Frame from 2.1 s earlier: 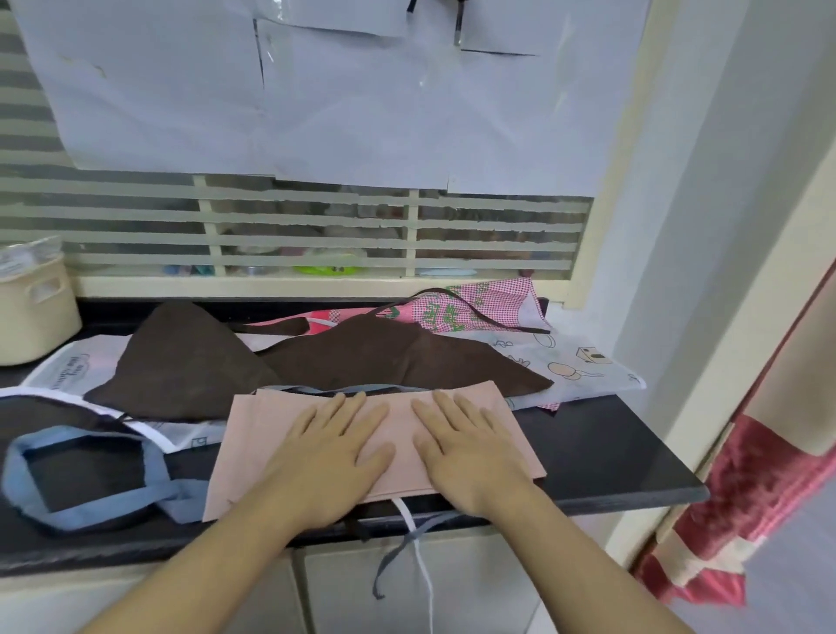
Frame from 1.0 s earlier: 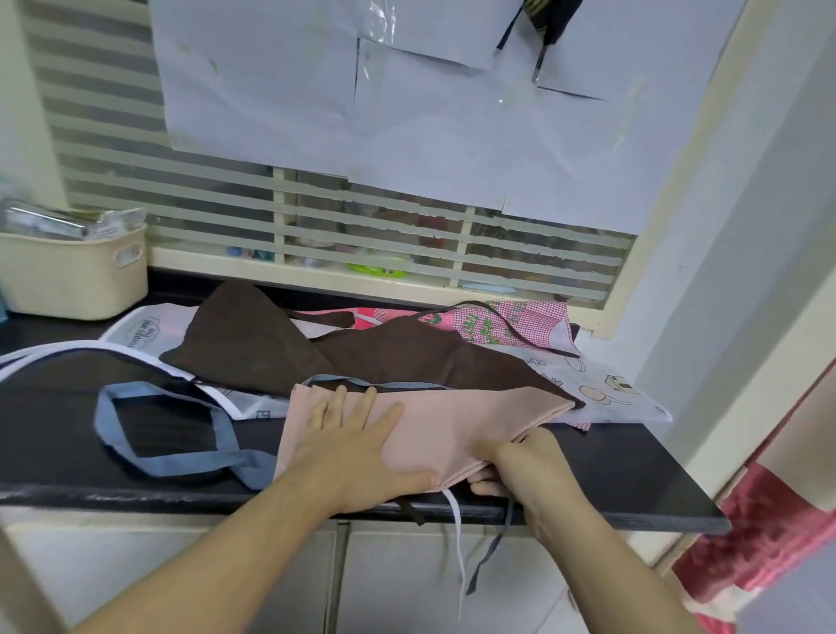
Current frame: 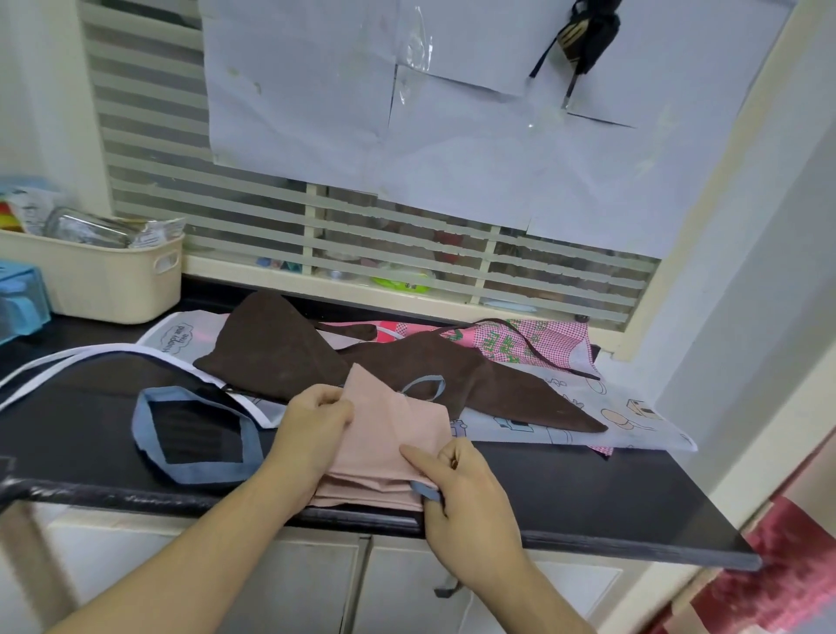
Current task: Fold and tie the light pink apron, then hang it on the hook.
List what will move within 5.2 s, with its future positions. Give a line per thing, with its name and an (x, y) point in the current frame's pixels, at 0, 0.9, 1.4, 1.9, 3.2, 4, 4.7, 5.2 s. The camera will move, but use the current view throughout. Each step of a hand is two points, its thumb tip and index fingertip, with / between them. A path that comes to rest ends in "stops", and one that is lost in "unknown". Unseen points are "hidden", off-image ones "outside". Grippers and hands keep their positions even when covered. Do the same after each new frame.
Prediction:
light pink apron with blue straps: (381, 439) (382, 453) (378, 451) (377, 456) (369, 455) (381, 458) (369, 455) (329, 452)
left hand: (346, 411)/(359, 401) (391, 466)/(374, 404) (396, 470)/(375, 403) (395, 472)/(373, 400) (393, 474)/(370, 397) (387, 473)/(371, 403) (394, 492)/(381, 419) (316, 443)/(352, 427)
right hand: (423, 487)/(402, 444) (419, 519)/(416, 526) (423, 457)/(423, 468) (404, 299)/(400, 289) (392, 257)/(388, 255) (412, 441)/(414, 402) (402, 432)/(412, 448) (362, 483)/(339, 470)

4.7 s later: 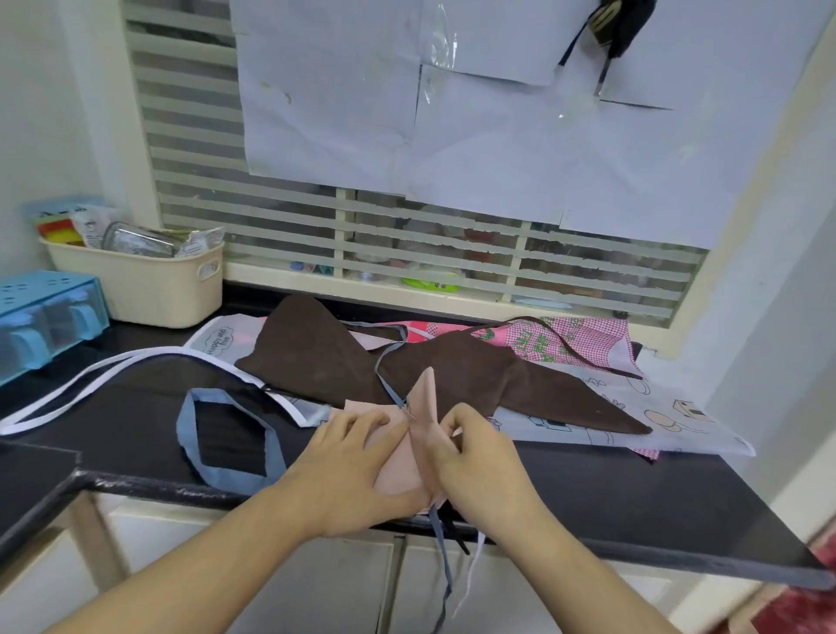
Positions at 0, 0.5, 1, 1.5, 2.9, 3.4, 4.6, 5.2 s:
light pink apron with blue straps: (402, 455) (364, 451) (361, 450) (372, 448) (363, 462) (368, 460) (368, 439) (423, 424)
left hand: (428, 493)/(414, 419) (350, 442)/(385, 426) (342, 423)/(340, 390) (385, 459)/(388, 417) (317, 558)/(362, 464) (335, 491)/(363, 465) (354, 423)/(329, 429) (419, 411)/(434, 408)
right hand: (435, 432)/(446, 448) (396, 483)/(374, 469) (342, 537)/(354, 447) (382, 574)/(353, 483) (428, 537)/(383, 483) (415, 495)/(387, 487) (384, 425)/(406, 439) (435, 408)/(437, 411)

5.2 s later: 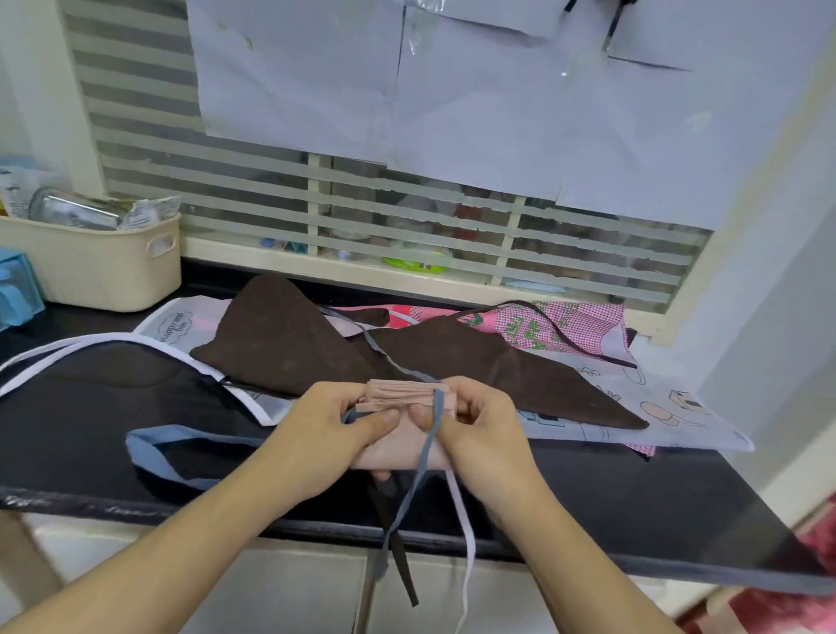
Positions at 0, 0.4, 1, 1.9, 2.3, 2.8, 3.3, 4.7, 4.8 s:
light pink apron with blue straps: (400, 426) (414, 467) (480, 520) (471, 566) (439, 468) (498, 630) (461, 501) (470, 586) (472, 570)
left hand: (396, 412)/(413, 408) (420, 449)/(423, 454) (479, 488)/(484, 484) (456, 537)/(455, 549) (433, 424)/(444, 430) (474, 577)/(463, 588) (440, 469)/(471, 480) (461, 570)/(485, 567) (459, 556)/(499, 544)
right hand: (415, 408)/(416, 411) (427, 445)/(440, 458) (452, 396)/(435, 401) (515, 429)/(596, 482) (470, 563)/(462, 633) (523, 473)/(565, 534) outside (592, 613)/(540, 517) outside/(470, 568)

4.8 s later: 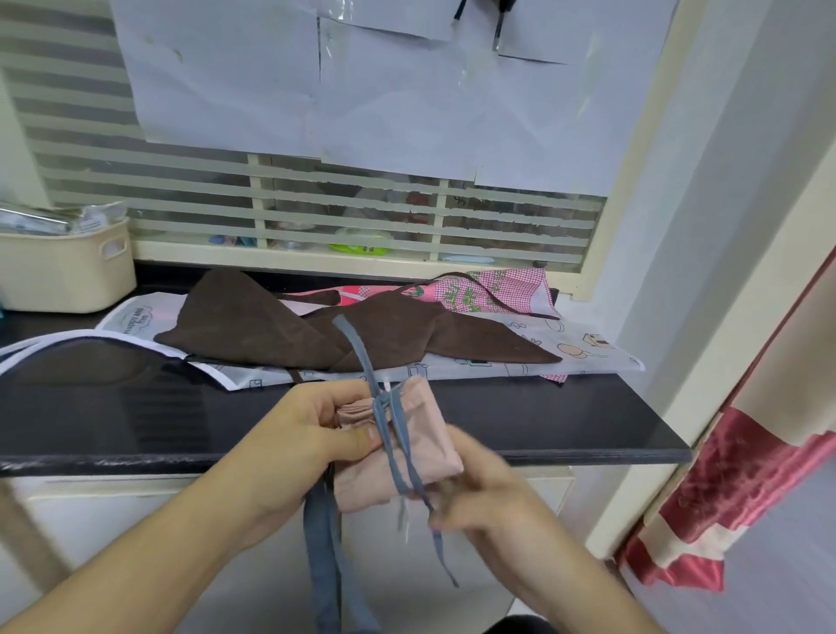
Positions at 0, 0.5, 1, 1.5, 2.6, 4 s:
light pink apron with blue straps: (393, 444) (371, 434) (382, 362) (397, 322) (382, 330) (374, 324)
left hand: (384, 437)/(409, 421) (354, 419)/(373, 422) (374, 343)/(379, 327) (379, 314)/(378, 326) (378, 309)/(387, 310) (366, 296)/(377, 297)
right hand: (435, 529)/(396, 450) (402, 447)/(407, 483) (403, 342)/(396, 348) (386, 285)/(389, 295) (376, 297)/(373, 289) (373, 305)/(369, 300)

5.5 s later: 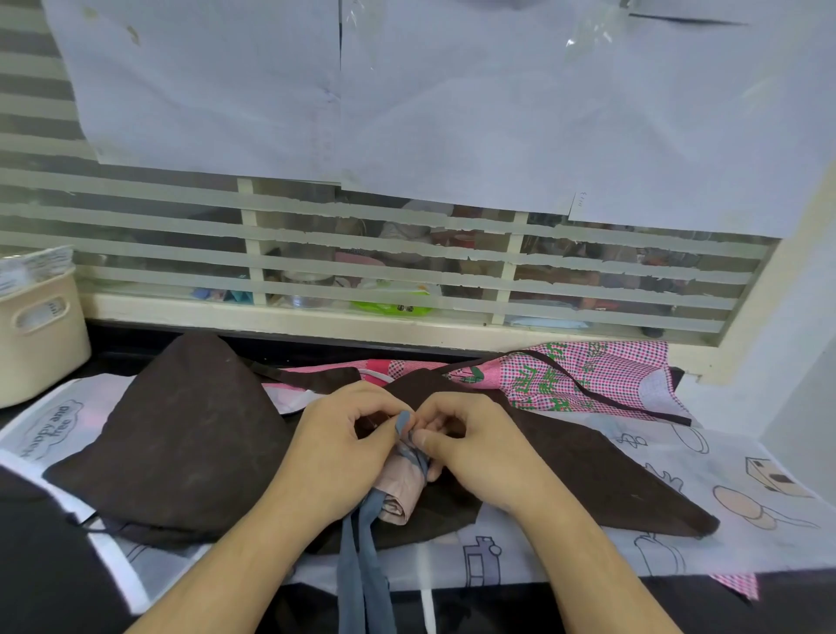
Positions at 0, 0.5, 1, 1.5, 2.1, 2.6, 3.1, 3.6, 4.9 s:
light pink apron with blue straps: (401, 473) (411, 447) (399, 415) (414, 424) (413, 465) (415, 475) (411, 456) (398, 462) (389, 433)
left hand: (403, 418)/(421, 418) (397, 405)/(409, 406) (362, 393)/(373, 395) (386, 397)/(400, 403) (404, 412)/(410, 429) (420, 434)/(429, 443) (400, 426)/(404, 422) (400, 413)/(406, 413) (363, 395)/(382, 406)
right hand: (420, 436)/(414, 438) (436, 410)/(432, 427) (463, 404)/(460, 419) (452, 392)/(450, 396) (432, 401)/(424, 398) (423, 388)/(430, 433) (424, 409)/(423, 432) (405, 428)/(410, 442) (445, 422)/(442, 429)

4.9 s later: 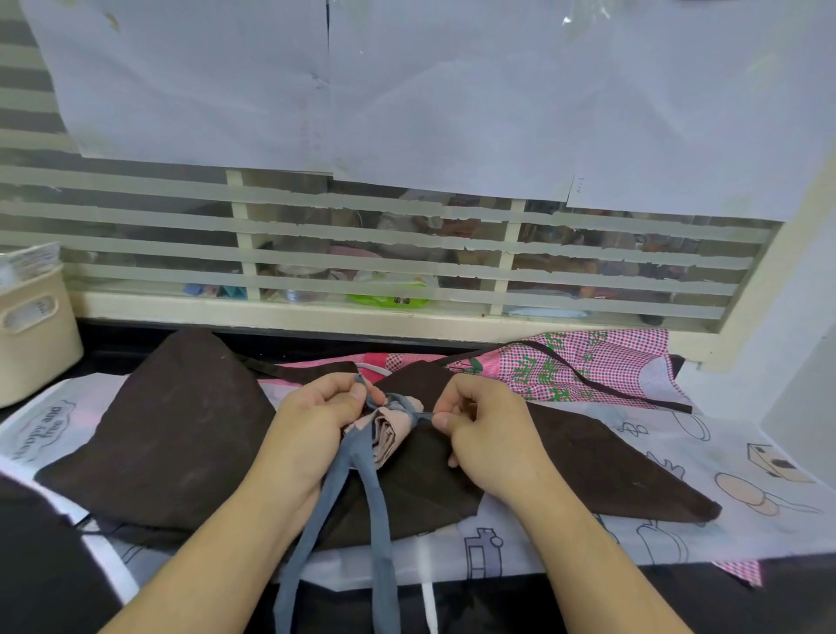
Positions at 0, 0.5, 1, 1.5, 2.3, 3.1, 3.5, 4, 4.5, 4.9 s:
light pink apron with blue straps: (387, 427) (392, 473) (399, 475) (395, 472) (397, 471) (410, 464) (410, 456) (410, 457) (410, 450) (413, 445)
left hand: (360, 389)/(379, 400) (401, 423)/(413, 427) (411, 435)/(419, 449) (405, 419)/(408, 448) (401, 427)/(399, 401) (403, 438)/(395, 409) (398, 427)/(395, 408) (405, 428)/(410, 400) (419, 431)/(415, 429) (413, 434)/(407, 441)
right hand: (444, 415)/(440, 422) (412, 421)/(405, 427) (421, 417)/(413, 422) (426, 423)/(414, 411) (411, 441)/(408, 426) (422, 427)/(406, 428) (420, 420)/(410, 427) (426, 415)/(415, 437) (428, 421)/(427, 450) (426, 421)/(424, 450)

